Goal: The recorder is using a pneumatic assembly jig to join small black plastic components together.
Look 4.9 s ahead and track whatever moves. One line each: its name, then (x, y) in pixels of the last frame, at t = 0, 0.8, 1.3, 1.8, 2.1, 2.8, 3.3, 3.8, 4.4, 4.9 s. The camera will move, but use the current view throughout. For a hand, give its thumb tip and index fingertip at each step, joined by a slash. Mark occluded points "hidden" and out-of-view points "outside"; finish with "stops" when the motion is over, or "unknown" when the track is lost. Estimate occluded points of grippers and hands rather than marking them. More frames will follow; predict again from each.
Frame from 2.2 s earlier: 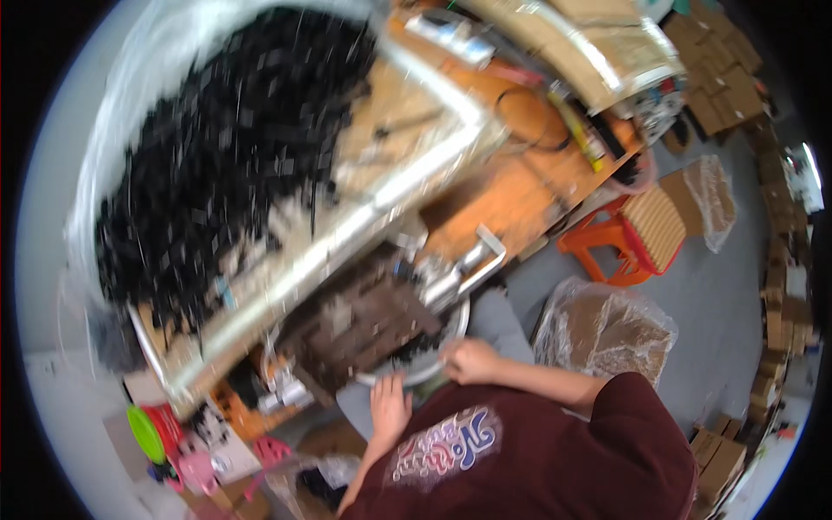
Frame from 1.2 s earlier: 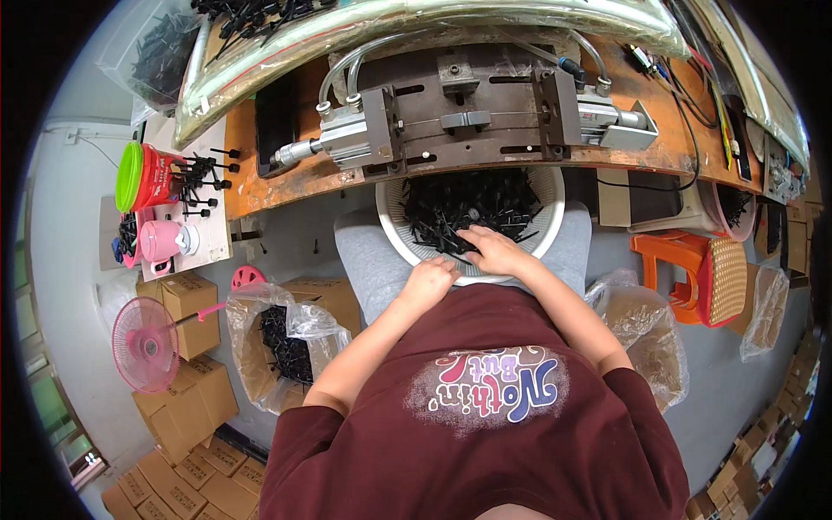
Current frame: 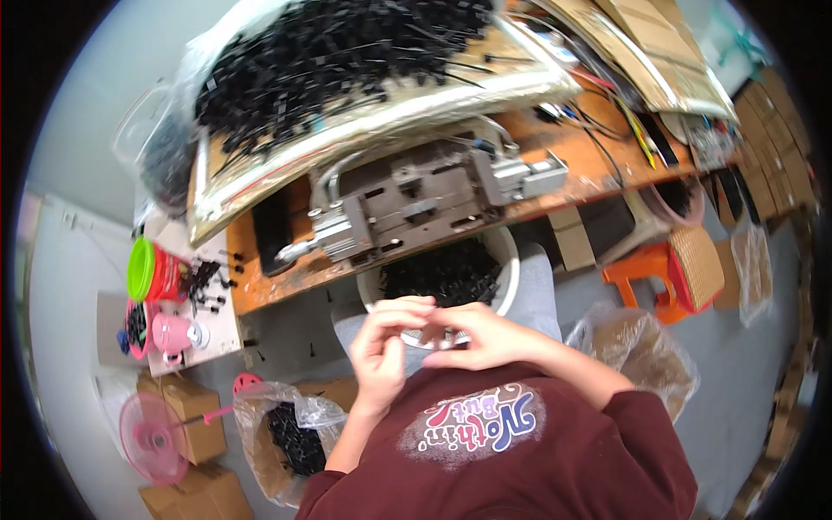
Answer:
black plastic stem with cap: hidden hidden (454, 62) (443, 117) (419, 217) (419, 206) (420, 206) hidden hidden hidden
black plastic stem with cap: hidden hidden hidden hidden hidden (465, 208) (441, 208) (417, 204) hidden hidden
small bunch of black plastic stems: hidden hidden hidden hidden hidden hidden hidden hidden (425, 70) (464, 75)
left hand: (400, 338)/(419, 325) (344, 391)/(478, 291) (395, 369)/(420, 235) (420, 241)/(399, 191) (436, 263)/(427, 238) (437, 255)/(432, 240) (437, 263)/(434, 247) (457, 310)/(443, 285) (466, 308)/(458, 288) (459, 271)/(452, 256)
right hand: (433, 360)/(415, 327) (442, 322)/(431, 307) (458, 80)/(461, 54) (471, 109)/(454, 95) (458, 215)/(433, 190) (467, 242)/(470, 218) (453, 250)/(453, 233) (441, 254)/(437, 242) (417, 80)/(432, 59) (476, 71)/(466, 65)

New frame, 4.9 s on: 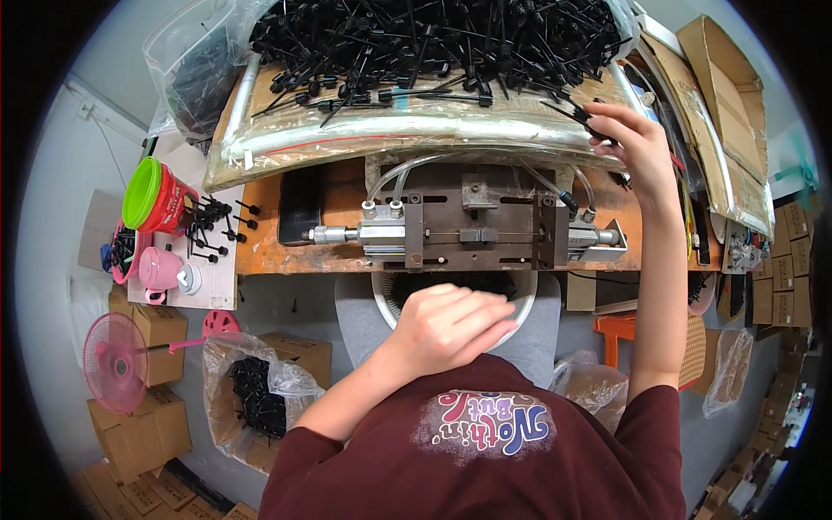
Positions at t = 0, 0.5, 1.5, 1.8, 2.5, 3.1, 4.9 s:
small bunch of black plastic stems: (580, 118) (510, 247) (522, 283) (562, 252) (559, 260) (522, 263) hidden
black plastic stem with cap: hidden hidden (503, 282) (483, 245) (477, 229) (480, 234) hidden
left hand: (505, 321)/(506, 307) (494, 284)/(495, 261) (506, 307)/(510, 285) (485, 296)/(486, 278) (475, 285)/(478, 269) (495, 296)/(495, 270) (485, 336)/(484, 321)
right hand: (595, 122)/(585, 108) (526, 257)/(521, 240) (536, 278)/(525, 270) (569, 253)/(568, 223) (558, 265)/(549, 256) (529, 249)/(531, 255) (547, 64)/(541, 54)

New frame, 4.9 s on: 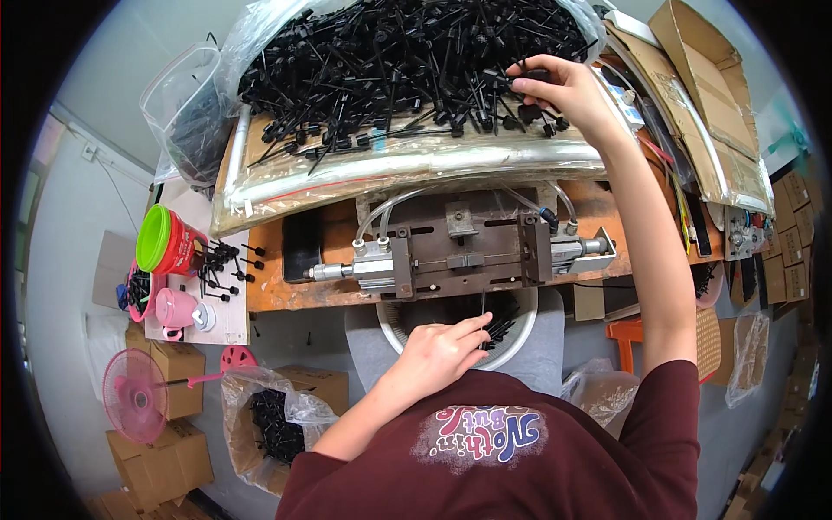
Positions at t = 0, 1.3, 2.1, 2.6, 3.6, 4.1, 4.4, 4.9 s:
small bunch of black plastic stems: (528, 77) (474, 262) (484, 272) (497, 282) (531, 258) (526, 265) (498, 274) (528, 254)
left hand: (484, 355)/(482, 341) (454, 300)/(465, 273) (465, 329)/(473, 311) (473, 341)/(483, 322) (471, 305)/(472, 289) (477, 310)/(475, 289) (490, 332)/(497, 314) (470, 306)/(472, 290)
right hand: (515, 85)/(509, 75) (473, 241)/(459, 245) (491, 249)/(472, 247) (508, 264)/(478, 254) (544, 256)/(528, 245) (531, 264)/(518, 252) (510, 274)/(498, 257) (541, 265)/(536, 247)

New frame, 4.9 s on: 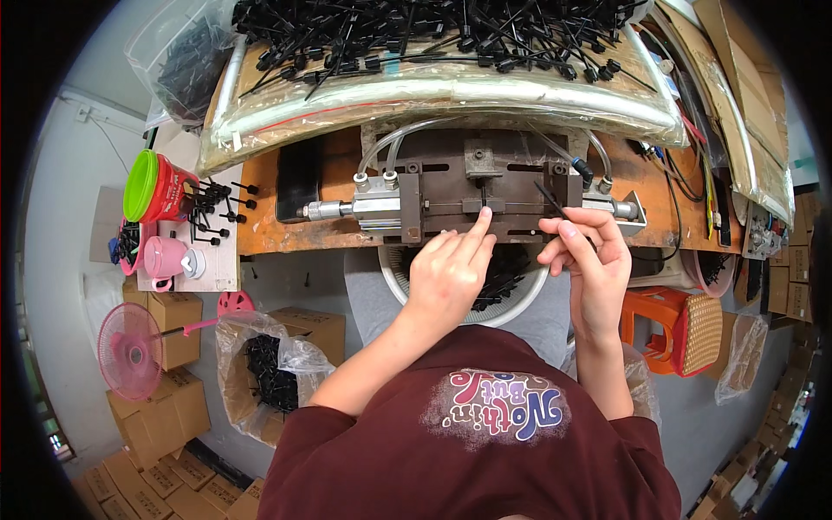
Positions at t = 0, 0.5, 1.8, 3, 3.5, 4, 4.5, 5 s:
small bunch of black plastic stems: (556, 208) (585, 206) hidden hidden hidden hidden hidden hidden
small bunch of black plastic stems: hidden hidden hidden outside outside (509, 74) (472, 51) hidden
left hand: (484, 258)/(487, 241) (490, 261)/(491, 240) (464, 253)/(465, 236) (473, 317)/(478, 303) (491, 304)/(508, 275) (438, 214)/(390, 136) (491, 262)/(476, 194) (483, 262)/(458, 199)
right hand: (571, 224)/(566, 202) (580, 217)/(567, 207) (446, 49)/(449, 48) outside outside (526, 42)/(520, 42) (500, 56)/(487, 50) (533, 2)/outside

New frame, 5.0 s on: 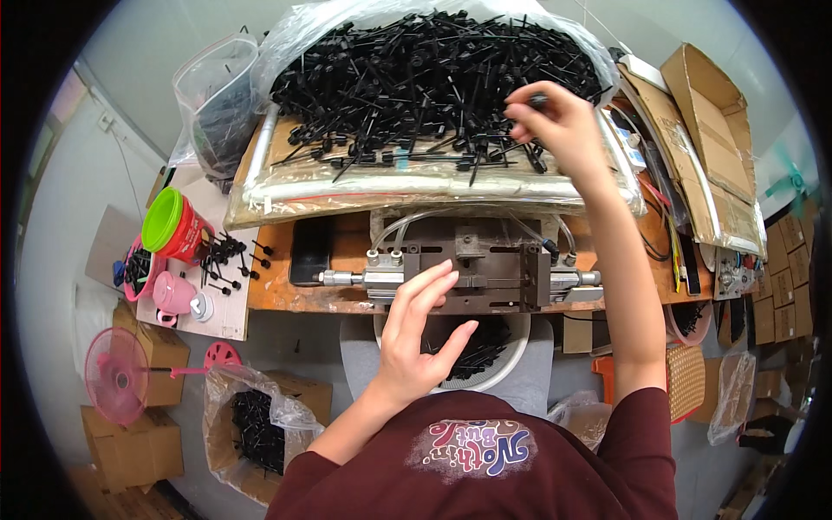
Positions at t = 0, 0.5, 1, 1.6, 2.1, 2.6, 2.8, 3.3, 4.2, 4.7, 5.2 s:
white plastic basket of black parts: (468, 348) (468, 348) (468, 348) (468, 348) (468, 348) (468, 348) (468, 348) (474, 341) (462, 350) (450, 338) (448, 336)
black plastic stem with cap: (530, 104) (517, 271) hidden hidden hidden hidden hidden hidden (459, 275) (465, 272) (474, 313)
left hand: (468, 324)/(451, 274) (491, 343)/(497, 315) (462, 332)/(471, 312) (456, 322)/(452, 306) (459, 317)/(456, 301) (459, 312)/(456, 297) (463, 313)/(459, 298) (443, 311)/(445, 296) (464, 327)/(464, 312) (466, 323)/(466, 308) (471, 362)/(469, 348)
right hand: (513, 112)/(509, 107) (525, 251)/(516, 247) (539, 254)/(524, 224) unknown

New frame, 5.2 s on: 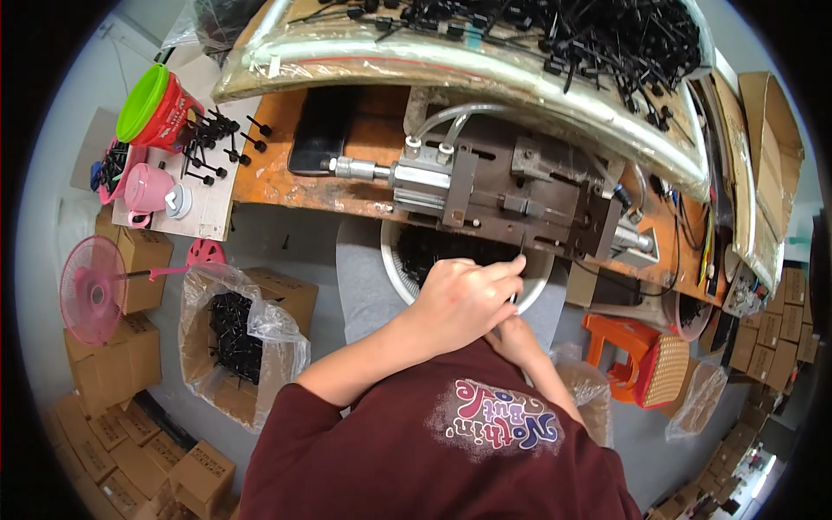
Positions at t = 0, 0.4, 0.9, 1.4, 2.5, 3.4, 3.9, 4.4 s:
white plastic basket of black parts: (465, 263) (466, 272) (464, 265) (463, 266) (469, 236) (463, 240) (461, 249) (459, 255)
left hand: (506, 310)/(507, 293) (432, 275)/(410, 243) (399, 248)/(392, 250) (384, 254)/(371, 239) (415, 232)/(397, 224) (410, 248)/(391, 243) (406, 285)/(401, 280) (440, 291)/(438, 284)
right hand: (483, 329)/(486, 319) (461, 319)/(458, 315) (445, 312)/(440, 287) (463, 330)/(451, 314) (475, 280)/(469, 278) (430, 305)/(430, 305) (460, 328)/(451, 310) (472, 326)/(462, 307)

